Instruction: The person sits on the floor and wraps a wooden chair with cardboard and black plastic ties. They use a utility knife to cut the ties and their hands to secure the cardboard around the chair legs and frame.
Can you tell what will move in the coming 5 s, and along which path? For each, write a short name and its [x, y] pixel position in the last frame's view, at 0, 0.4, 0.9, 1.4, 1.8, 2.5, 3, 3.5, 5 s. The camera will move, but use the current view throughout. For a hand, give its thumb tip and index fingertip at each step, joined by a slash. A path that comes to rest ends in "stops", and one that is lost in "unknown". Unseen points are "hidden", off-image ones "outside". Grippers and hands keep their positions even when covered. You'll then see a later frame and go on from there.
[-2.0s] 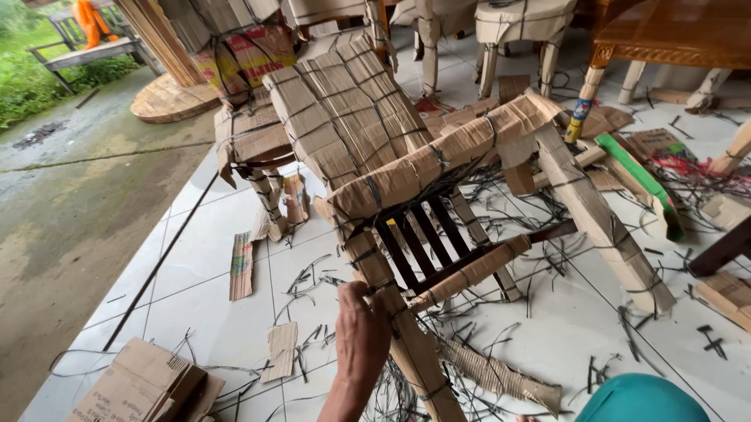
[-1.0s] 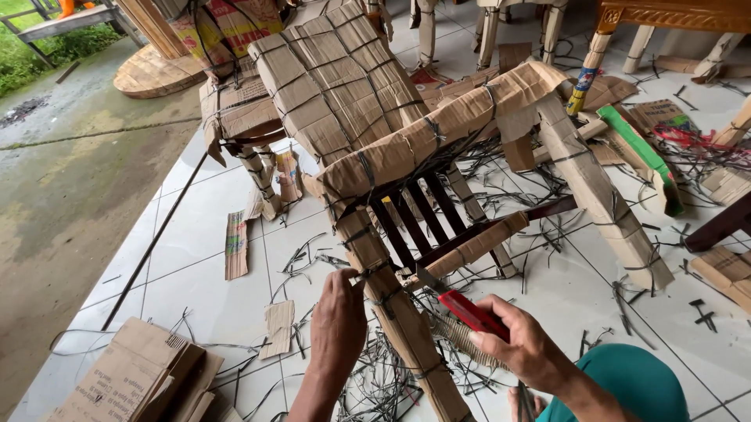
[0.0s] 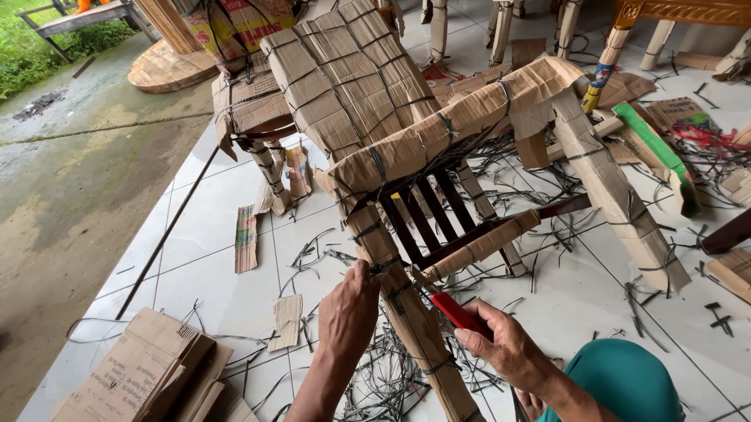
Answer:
red utility knife: [451, 308] [449, 307] [420, 307] [405, 288] [408, 288] [513, 253] [531, 269] [531, 335] [574, 417]
left hand: [381, 279]/[366, 280] [371, 287]/[371, 289] [374, 284]/[372, 292] [373, 284]/[371, 277] [371, 286]/[371, 293] [353, 292]/[346, 278] [454, 351]/[410, 340] [487, 411]/[469, 409] [383, 316]/[432, 311]
right hand: [458, 334]/[451, 326] [452, 329]/[451, 309] [429, 327]/[435, 293] [417, 308]/[420, 273] [432, 301]/[434, 271] [522, 268]/[508, 270] [522, 285]/[492, 288] [547, 316]/[516, 320] [553, 394]/[561, 410]

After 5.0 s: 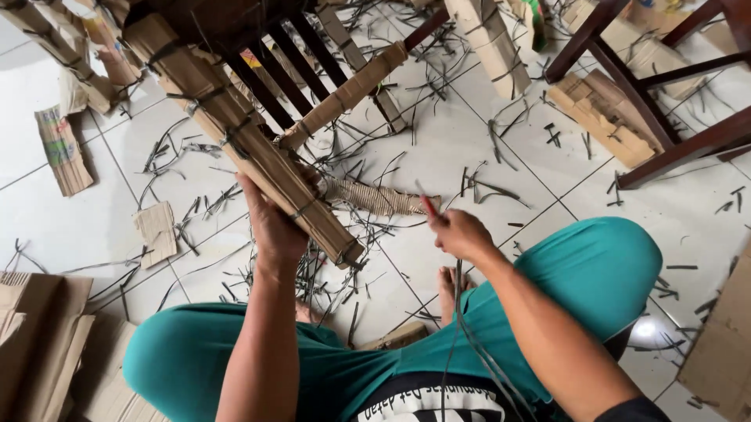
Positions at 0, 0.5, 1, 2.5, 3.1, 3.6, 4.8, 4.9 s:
red utility knife: [432, 211] [389, 277] [368, 305] stops
long black plastic tie: hidden hidden hidden [388, 121] [444, 125] [316, 143] [261, 151] [256, 151]
left hand: [231, 174]/[297, 163] [364, 268]/[378, 281] [314, 284]/[288, 272] [367, 150]/[368, 161] [323, 166]/[322, 187] [221, 176]/[232, 174] [229, 168]/[245, 170] [212, 186]/[229, 184]
right hand: [430, 221]/[439, 234] [396, 302]/[406, 293] [419, 234]/[415, 235] [426, 100]/[411, 112] [593, 51]/[594, 49] [392, 108]/[392, 119] [285, 142]/[288, 150] [297, 132]/[306, 142]

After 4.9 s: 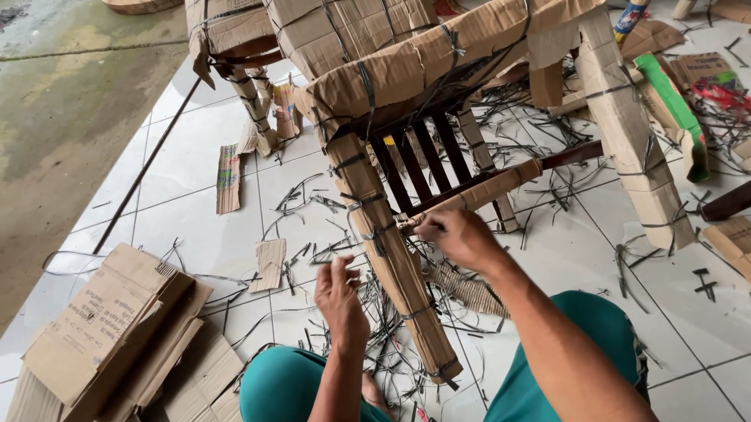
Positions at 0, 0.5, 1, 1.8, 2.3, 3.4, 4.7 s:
long black plastic tie: [381, 238] [387, 285] [386, 260] [374, 263] [381, 279] [385, 270] [373, 262]
left hand: [336, 259]/[350, 260] [374, 274]/[377, 292] [376, 264]/[378, 284] [389, 275]/[387, 286] [387, 278]/[392, 291] [386, 273]/[379, 263] [339, 258]/[348, 269]
right hand: [421, 231]/[426, 240] [387, 334]/[387, 346] [402, 290]/[399, 276] [378, 272]/[371, 262] [393, 278]/[387, 282] [394, 267]/[385, 236] [400, 257]/[393, 267]

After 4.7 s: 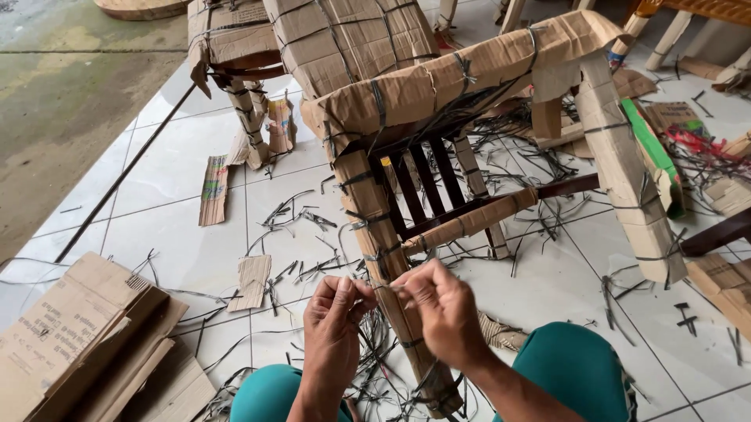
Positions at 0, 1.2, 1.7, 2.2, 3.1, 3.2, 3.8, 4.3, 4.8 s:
long black plastic tie: [383, 286] [382, 289] [378, 294] [378, 288] [392, 280] [392, 277] [407, 283] [395, 286] [396, 273]
left hand: [346, 280]/[356, 292] [378, 292]/[382, 303] [378, 293]/[383, 298] [372, 295]/[361, 287] [359, 292]/[364, 288] [355, 288]/[361, 282] [375, 300]/[375, 301] [398, 297]/[388, 264] [401, 286]/[398, 266]
right hand: [412, 282]/[403, 292] [402, 296]/[400, 301] [392, 310]/[385, 300] [400, 296]/[388, 286] [436, 266]/[434, 278] [435, 265]/[433, 276] [462, 301]/[458, 308] outside outside

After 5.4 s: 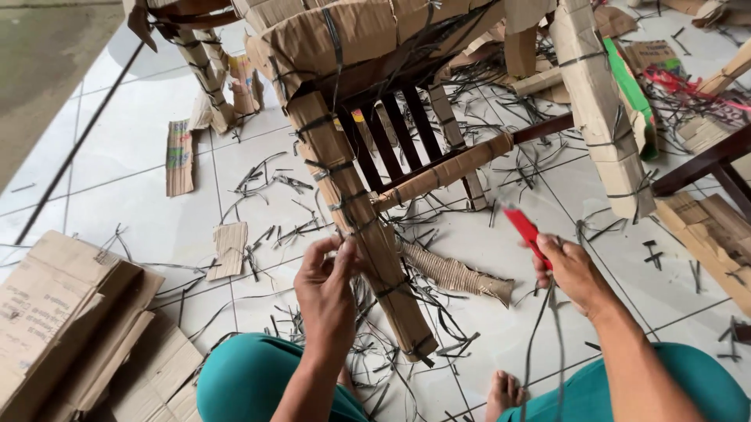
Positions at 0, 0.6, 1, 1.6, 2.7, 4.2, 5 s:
red utility knife: [528, 236] [416, 257] [367, 275] [379, 357] [480, 411] stops
long black plastic tie: [356, 238] [340, 244] [333, 259] [286, 264] [351, 295] [388, 243] [406, 230]
left hand: [351, 243]/[353, 251] [323, 256]/[330, 265] [323, 267]/[329, 278] [272, 271]/[260, 262] [342, 285]/[347, 284] [300, 257]/[306, 260] [388, 236]/[391, 236]
right hand: [542, 238]/[520, 249] [440, 281]/[443, 269] [393, 293]/[398, 284] [405, 370]/[389, 354] [379, 337]/[386, 298] [466, 220]/[459, 241] [432, 241]/[429, 253]

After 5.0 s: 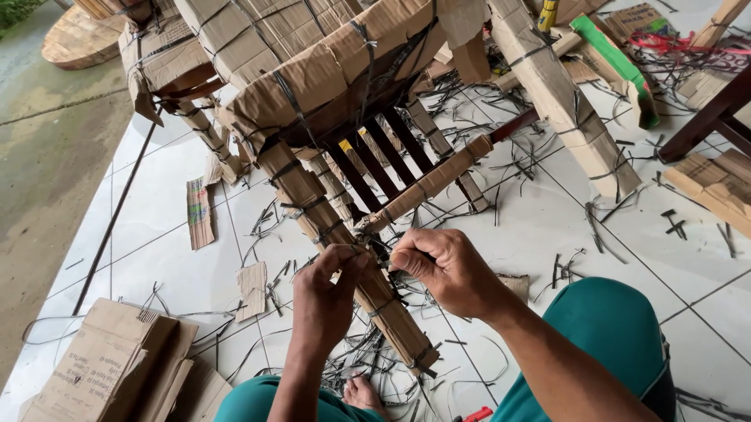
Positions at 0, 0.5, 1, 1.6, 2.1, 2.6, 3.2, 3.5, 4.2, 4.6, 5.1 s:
long black plastic tie: [375, 252] [396, 263] [348, 243] [355, 251] [364, 263] [373, 272] [368, 283] [366, 279] [355, 279] [360, 280] [360, 282]
left hand: [363, 260]/[367, 259] [393, 279]/[398, 277] [350, 267]/[368, 281] [351, 272]/[376, 279] [360, 278]/[370, 290] [362, 293]/[371, 271] [364, 290]/[367, 284] [348, 310]/[347, 317] [330, 294]/[336, 300] [324, 293]/[321, 307] [330, 304]/[351, 297]
right hand: [392, 260]/[397, 271] [409, 248]/[421, 264] [505, 192]/[487, 204] [392, 256]/[371, 234] [394, 265]/[392, 286] [381, 267]/[367, 266] [374, 269]/[377, 281] [395, 240]/[396, 253] [374, 230]/[375, 251] [386, 233]/[388, 244] [384, 230]/[385, 244]

